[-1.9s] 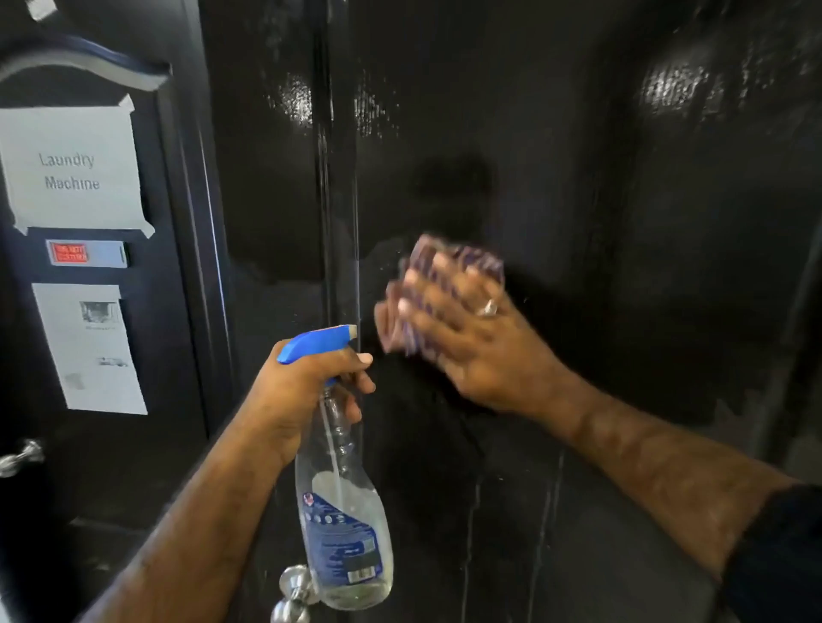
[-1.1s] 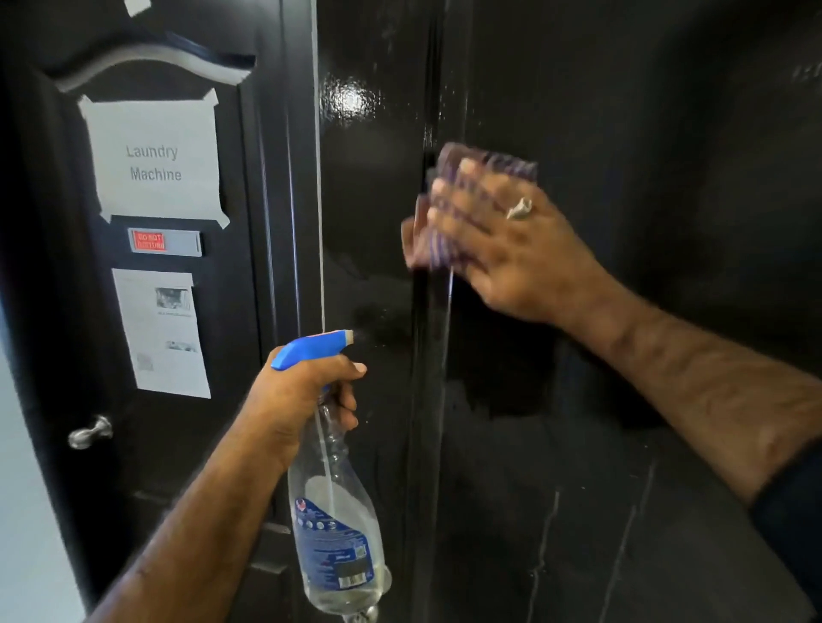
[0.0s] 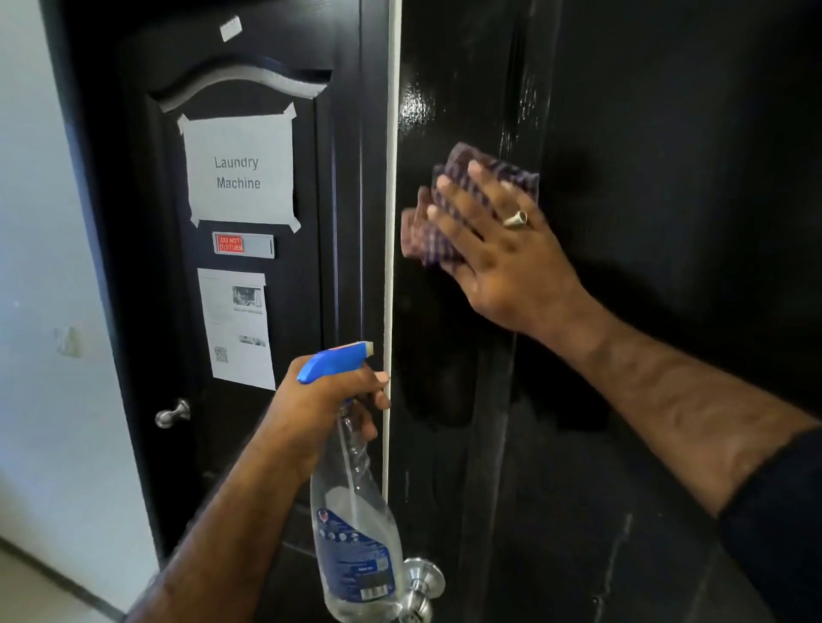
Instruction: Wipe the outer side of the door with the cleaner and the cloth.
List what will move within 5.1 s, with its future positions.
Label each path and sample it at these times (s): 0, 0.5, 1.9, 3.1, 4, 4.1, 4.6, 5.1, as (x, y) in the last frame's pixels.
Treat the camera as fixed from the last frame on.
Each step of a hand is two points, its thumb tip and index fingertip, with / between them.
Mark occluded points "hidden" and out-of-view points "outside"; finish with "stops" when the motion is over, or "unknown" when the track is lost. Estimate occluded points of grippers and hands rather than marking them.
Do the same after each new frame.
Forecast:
clear spray bottle with blue trigger head: (352, 488) (374, 494) (484, 497) (651, 514) outside outside outside outside
purple checkered cloth: (465, 206) (527, 229) (614, 420) (736, 460) outside outside outside outside
left hand: (380, 378)/(371, 391) (402, 381)/(395, 383) (513, 387)/(503, 391) (693, 427)/(670, 419) outside outside outside outside
right hand: (445, 265)/(433, 212) (514, 277)/(506, 218) (616, 447)/(596, 404) (712, 491)/(719, 443) outside outside outside outside

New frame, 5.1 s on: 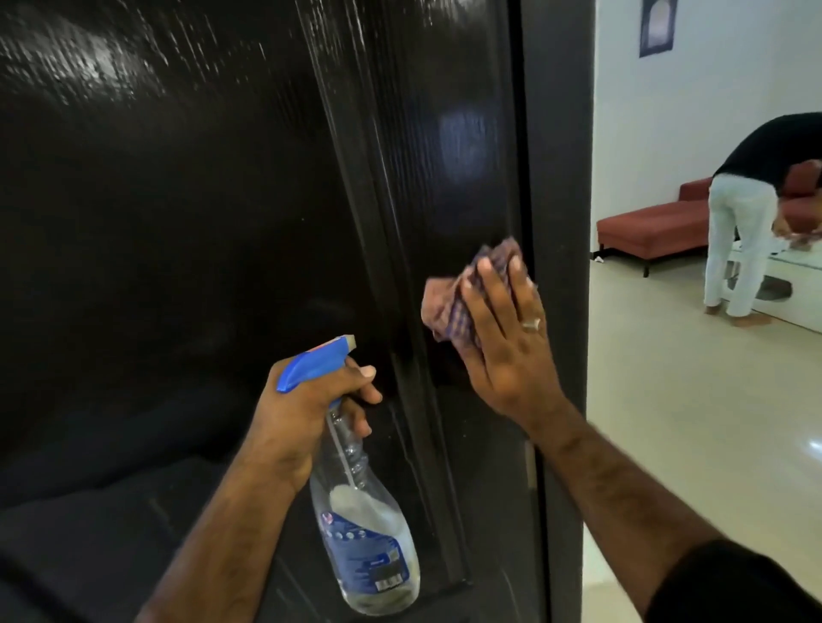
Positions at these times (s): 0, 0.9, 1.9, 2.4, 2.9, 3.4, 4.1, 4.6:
clear spray bottle with blue trigger head: (351, 484) (382, 552) (372, 582) (380, 583) (371, 596) (366, 564) (359, 581) (366, 570)
purple checkered cloth: (473, 292) (463, 408) (487, 405) (433, 358) (435, 307) (434, 385) (418, 359) (431, 385)
left hand: (368, 372)/(367, 379) (399, 465)/(387, 481) (385, 489)/(375, 505) (387, 488)/(380, 505) (389, 495)/(378, 505) (368, 465)/(362, 473) (355, 480)/(351, 492) (366, 472)/(359, 482)
right hand: (462, 328)/(478, 275) (463, 419)/(445, 381) (484, 427)/(468, 392) (434, 394)/(410, 355) (429, 344)/(415, 310) (459, 394)/(415, 386) (424, 408)/(404, 366) (442, 415)/(419, 377)

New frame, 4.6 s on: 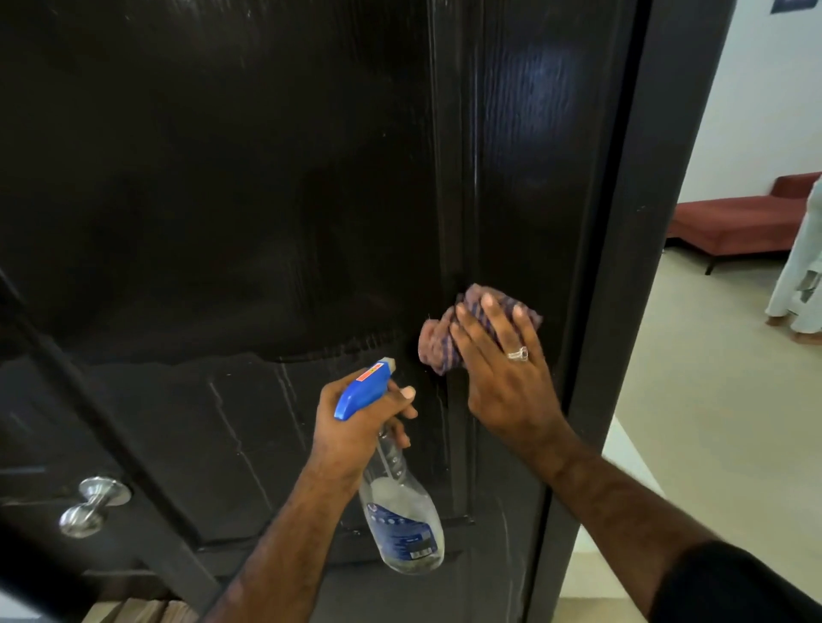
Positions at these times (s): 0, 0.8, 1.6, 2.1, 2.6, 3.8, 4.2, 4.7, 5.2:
clear spray bottle with blue trigger head: (394, 474) (391, 482) (348, 504) (274, 521) (265, 527) (115, 531) (92, 525) (69, 528) (24, 542)
purple checkered cloth: (477, 329) (479, 330) (407, 396) (361, 419) (332, 416) (202, 317) (158, 343) (146, 339) (69, 318)
left hand: (406, 393)/(398, 401) (406, 397)/(400, 410) (360, 423)/(350, 432) (274, 433)/(269, 447) (271, 437)/(267, 450) (149, 443)/(137, 453) (128, 440)/(116, 453) (101, 441)/(101, 440) (62, 450)/(59, 458)
right hand: (482, 359)/(466, 319) (494, 347)/(468, 313) (432, 410)/(382, 395) (389, 420)/(333, 411) (363, 426)/(304, 416) (216, 350)/(180, 309) (183, 366)/(135, 341) (171, 362)/(120, 335) (104, 349)/(38, 315)

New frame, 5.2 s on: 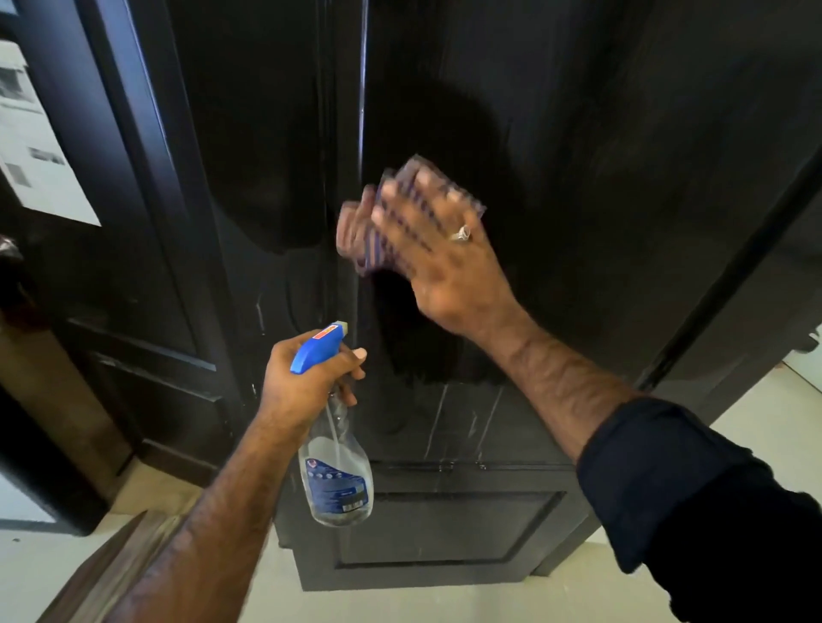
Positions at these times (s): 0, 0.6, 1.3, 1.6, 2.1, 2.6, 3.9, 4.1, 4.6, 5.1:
clear spray bottle with blue trigger head: (331, 434) (301, 442) (302, 458) (316, 434) (302, 445) (242, 447) (163, 427) (160, 434) (187, 434) (220, 443)
purple checkered cloth: (405, 218) (361, 221) (351, 307) (346, 163) (339, 318) (256, 263) (271, 369) (267, 326) (308, 300) (359, 356)
left hand: (356, 351)/(348, 359) (317, 353)/(311, 366) (318, 362)/(313, 373) (329, 343)/(321, 362) (305, 347)/(297, 366) (240, 349)/(234, 369) (187, 342)/(184, 358) (192, 346)/(187, 357) (220, 347)/(212, 364) (258, 360)/(249, 376)
right hand: (418, 257)/(386, 208) (370, 260)/(344, 213) (365, 342)/(339, 314) (364, 209)/(350, 179) (354, 314)/(334, 297) (285, 277)/(249, 257) (308, 380)/(266, 359) (294, 341)/(252, 314) (346, 308)/(307, 285) (390, 355)/(358, 337)

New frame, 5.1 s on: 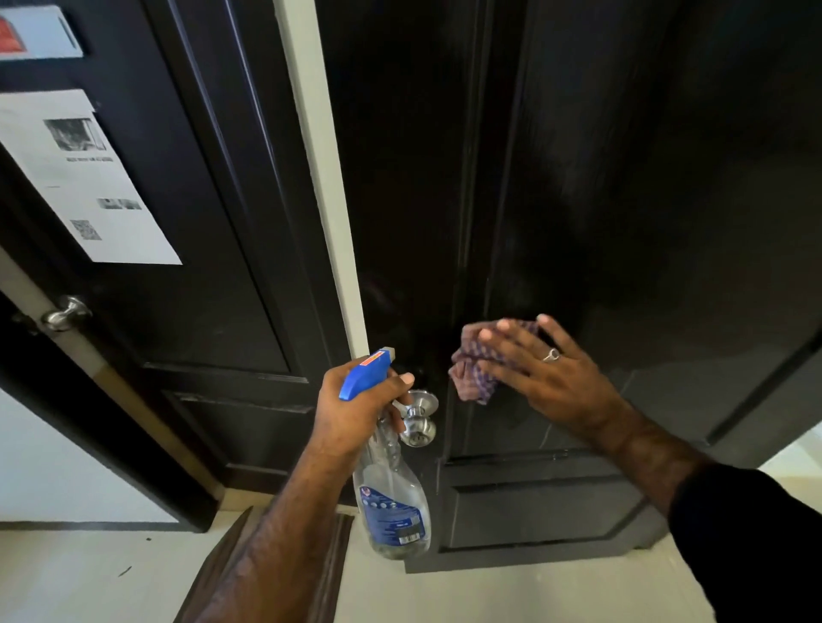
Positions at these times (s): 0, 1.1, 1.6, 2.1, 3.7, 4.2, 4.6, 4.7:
clear spray bottle with blue trigger head: (387, 464) (511, 474) (523, 492) (530, 501) (617, 470) (724, 477) stops
purple checkered cloth: (491, 357) (592, 358) (510, 365) (592, 374) hidden (783, 354) outside outside
left hand: (405, 376)/(397, 392) (510, 400)/(494, 410) (521, 415)/(516, 419) (538, 430)/(526, 419) (658, 423)/(648, 433) (782, 433)/(754, 417) (784, 430)/(757, 420) (786, 429)/(761, 423)
right hand: (523, 353)/(488, 338) (596, 380)/(599, 346) (519, 392)/(519, 361) (554, 391)/(586, 362) unknown

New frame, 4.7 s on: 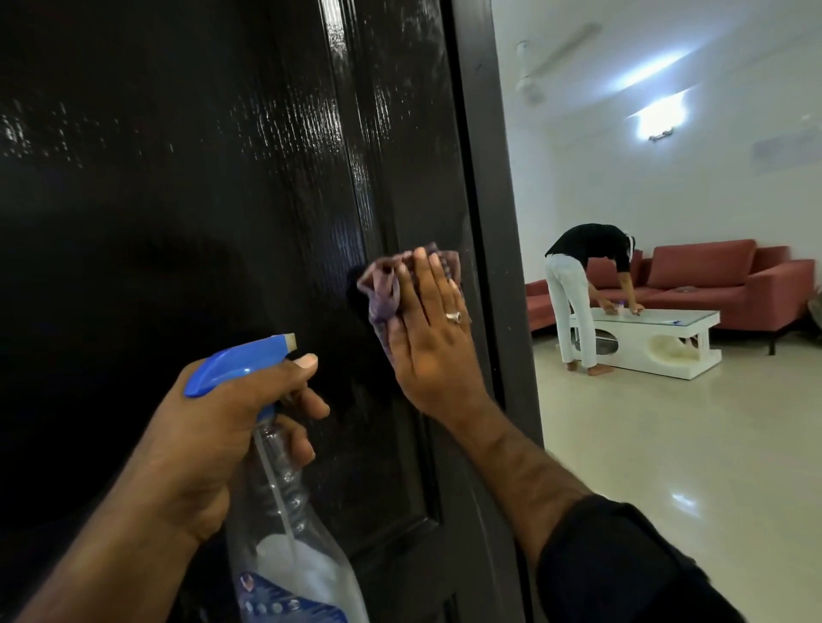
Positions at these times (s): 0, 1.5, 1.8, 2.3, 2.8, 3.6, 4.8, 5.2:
clear spray bottle with blue trigger head: (280, 514) (337, 496) (326, 502) (372, 556) (362, 601) outside outside outside
purple checkered cloth: (405, 293) (436, 241) (431, 237) (451, 260) (457, 370) (480, 405) (395, 362) (417, 445)
left hand: (314, 365)/(314, 389) (369, 371)/(368, 400) (359, 375)/(359, 403) (407, 443)/(398, 470) (394, 496)/(384, 515) (390, 528)/(377, 556) (327, 499)/(324, 510) (342, 500)/(331, 517)
right hand: (397, 318)/(412, 266) (419, 234)/(438, 184) (413, 250)/(435, 200) (432, 294)/(454, 250) (440, 383)/(466, 338) (467, 403)/(498, 368) (385, 377)/(406, 323) (408, 460)/(421, 405)

